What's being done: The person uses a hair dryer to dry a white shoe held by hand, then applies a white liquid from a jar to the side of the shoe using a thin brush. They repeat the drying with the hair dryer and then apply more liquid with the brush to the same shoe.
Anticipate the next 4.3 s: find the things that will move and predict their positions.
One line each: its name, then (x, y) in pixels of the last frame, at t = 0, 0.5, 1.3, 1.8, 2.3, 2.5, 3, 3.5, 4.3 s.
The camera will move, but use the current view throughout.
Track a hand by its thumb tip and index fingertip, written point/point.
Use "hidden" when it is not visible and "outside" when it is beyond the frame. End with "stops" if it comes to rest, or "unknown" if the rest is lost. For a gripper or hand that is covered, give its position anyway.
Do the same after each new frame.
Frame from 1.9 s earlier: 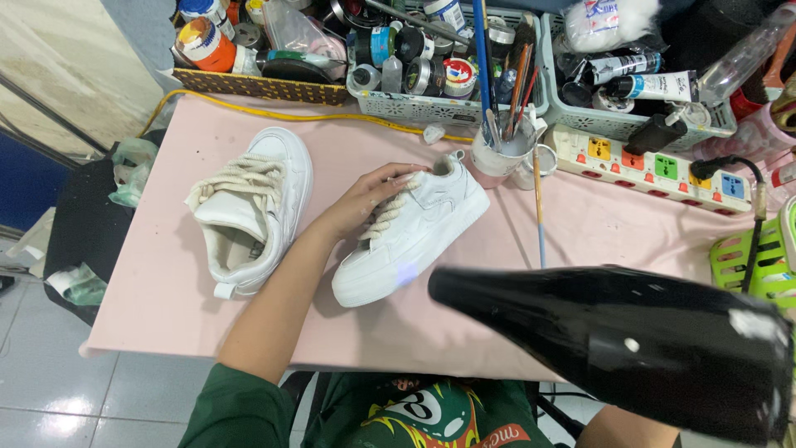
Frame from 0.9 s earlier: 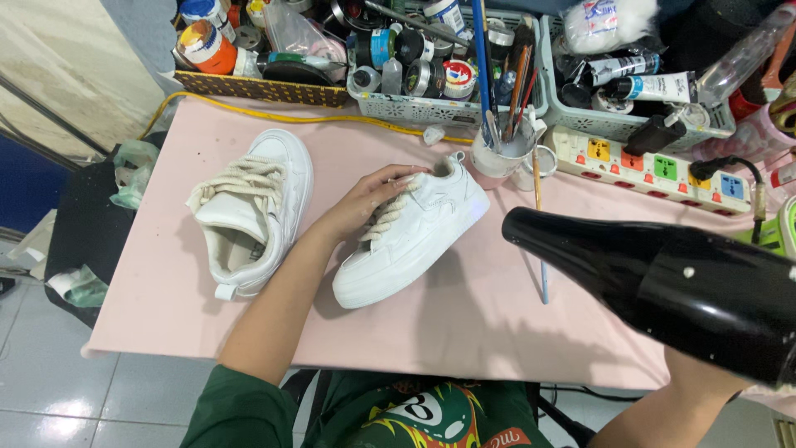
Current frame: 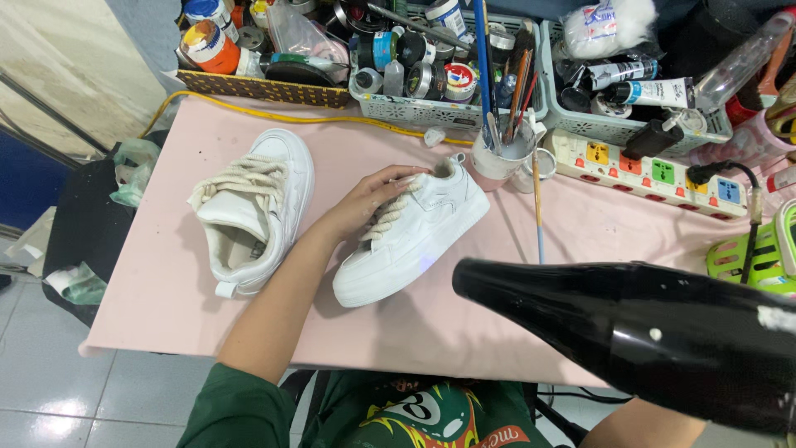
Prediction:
black hair dryer: (647, 336) (674, 305) (657, 354) (680, 332) (670, 290) (664, 297) (647, 350) (691, 306) (655, 219)
right hand: (663, 296)/(750, 298) (677, 301)/(760, 302) (672, 298)/(740, 299) (685, 295)/(750, 292) (691, 299)/(751, 298) (685, 291)/(741, 287) (666, 302)/(710, 299) (691, 291)/(733, 284) (634, 264)/(672, 260)

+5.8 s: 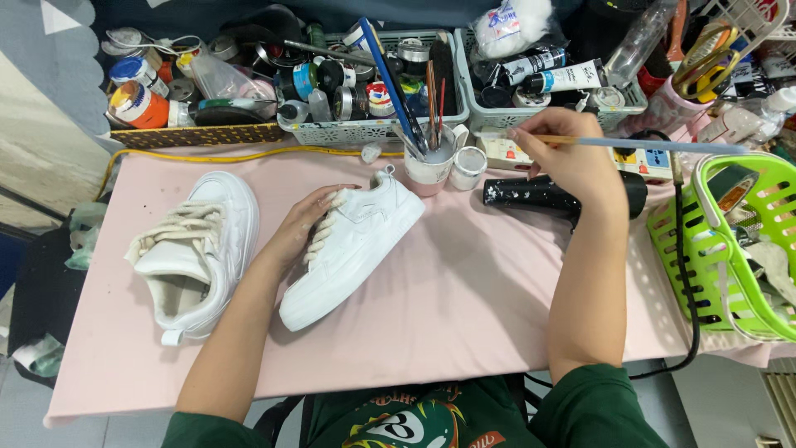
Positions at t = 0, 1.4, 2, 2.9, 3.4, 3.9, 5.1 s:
thin paintbrush with blue and wooden handle: (609, 142) (549, 104) (563, 97) (501, 290) (462, 309) (438, 323) (455, 288)
right hand: (516, 132)/(520, 136) (494, 124)/(501, 141) (505, 108)/(504, 134) (434, 251)/(441, 254) (387, 273)/(395, 270) (385, 265)/(391, 260) (380, 258)/(389, 264)

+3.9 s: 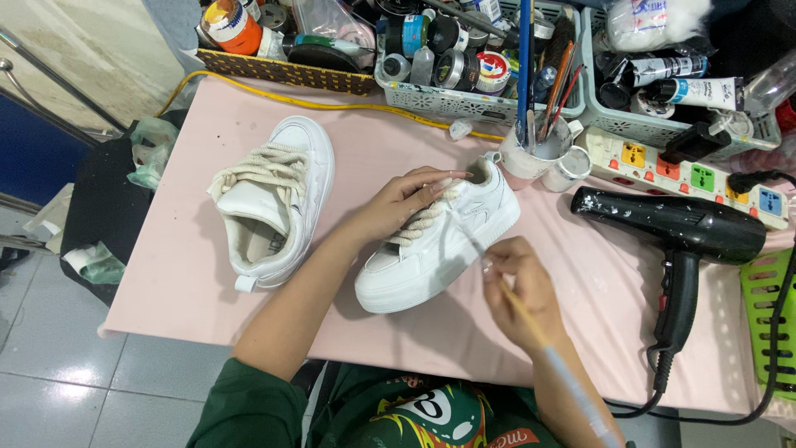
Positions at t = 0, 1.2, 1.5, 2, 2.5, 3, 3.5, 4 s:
thin paintbrush with blue and wooden handle: (545, 348) (576, 316) (572, 328) (577, 336) (575, 337) (559, 337) (558, 275) (556, 291)
right hand: (484, 266)/(496, 264) (482, 258)/(491, 267) (475, 263)/(488, 270) (474, 289)/(485, 291) (486, 278)/(494, 278) (473, 284)/(485, 283) (469, 260)/(481, 260) (462, 273)/(478, 270)

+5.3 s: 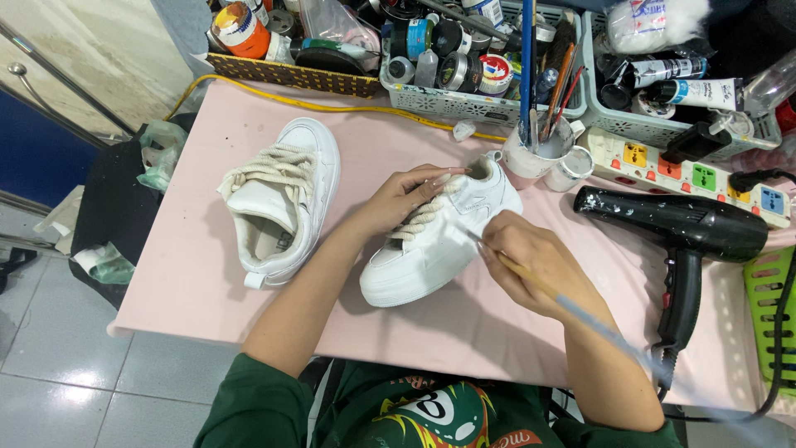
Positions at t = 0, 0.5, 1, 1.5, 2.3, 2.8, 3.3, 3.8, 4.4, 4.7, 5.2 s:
thin paintbrush with blue and wooden handle: (562, 301) (571, 285) (578, 295) (582, 296) (572, 300) (597, 281) (562, 306) (618, 287) (724, 293) (747, 161) (660, 153)
left hand: (442, 184)/(463, 176) (442, 185)/(463, 177) (441, 184)/(461, 176) (441, 182)/(461, 176) (437, 179)/(457, 175) (426, 171)/(444, 172) (430, 174)/(449, 174) (429, 175)/(450, 176) (431, 180)/(452, 176) (440, 181)/(460, 178) (440, 184)/(459, 180)
right hand: (487, 254)/(500, 249) (487, 250)/(503, 250) (488, 241)/(503, 243) (488, 241)/(501, 242) (492, 246)/(504, 242) (506, 234)/(518, 236) (493, 245)/(510, 252) (515, 232)/(528, 235) (627, 220)/(641, 219) (649, 154)/(659, 163) (596, 160)/(606, 169)

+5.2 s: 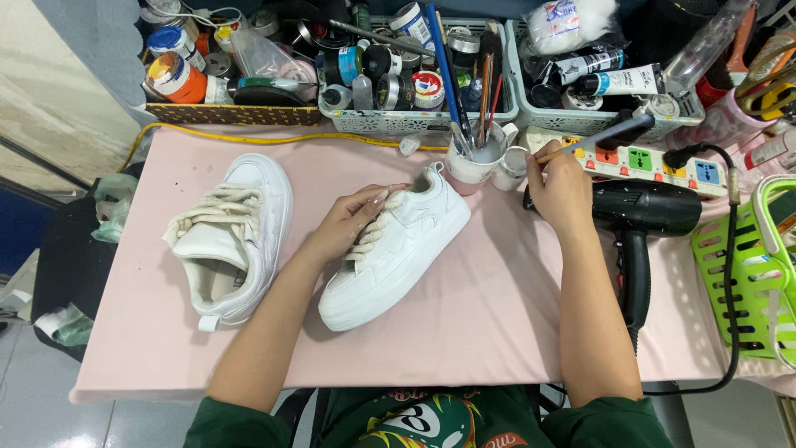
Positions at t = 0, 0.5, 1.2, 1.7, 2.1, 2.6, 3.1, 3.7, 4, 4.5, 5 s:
thin paintbrush with blue and wooden handle: (585, 142) (687, 185) (511, 302) (519, 298) (521, 293) (524, 285) (520, 299) (523, 293) (527, 283) (541, 286) (555, 262)
right hand: (530, 156)/(541, 163) (621, 166)/(622, 182) (435, 251)/(446, 248) (439, 249)/(451, 246) (445, 241)/(456, 242) (446, 240)/(456, 241) (435, 248)/(444, 245) (444, 240)/(454, 242) (445, 238)/(456, 239) (455, 238)/(465, 237) (474, 221)/(485, 227)

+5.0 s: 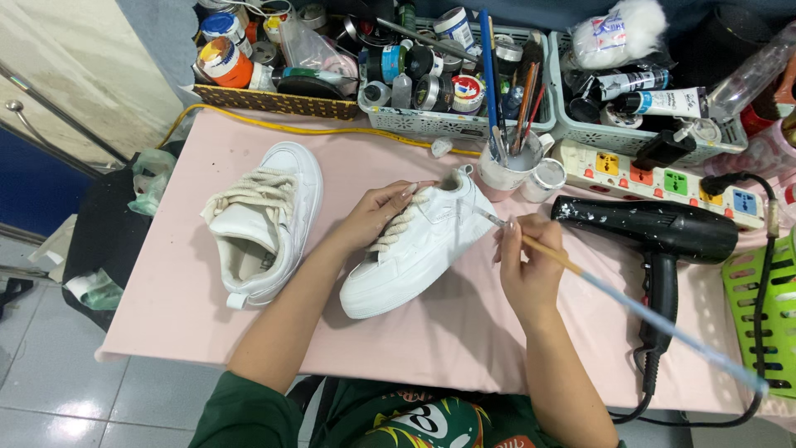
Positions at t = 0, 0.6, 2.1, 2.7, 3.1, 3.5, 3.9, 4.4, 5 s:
thin paintbrush with blue and wooden handle: (587, 276) (521, 331) (604, 272) (687, 300) (684, 172) (627, 159) (697, 166) (618, 162) (648, 331)
small jar of white paint: (544, 179) (544, 179) (544, 179) (544, 179) (544, 179) (544, 184) (541, 192) (536, 194) (533, 194)
right hand: (507, 228)/(517, 234) (471, 256)/(486, 264) (514, 233)/(523, 237) (606, 231)/(616, 236) (602, 172)/(618, 171) (564, 173)/(577, 180) (623, 154)/(625, 168) (560, 172)/(574, 179) (550, 257)/(573, 262)

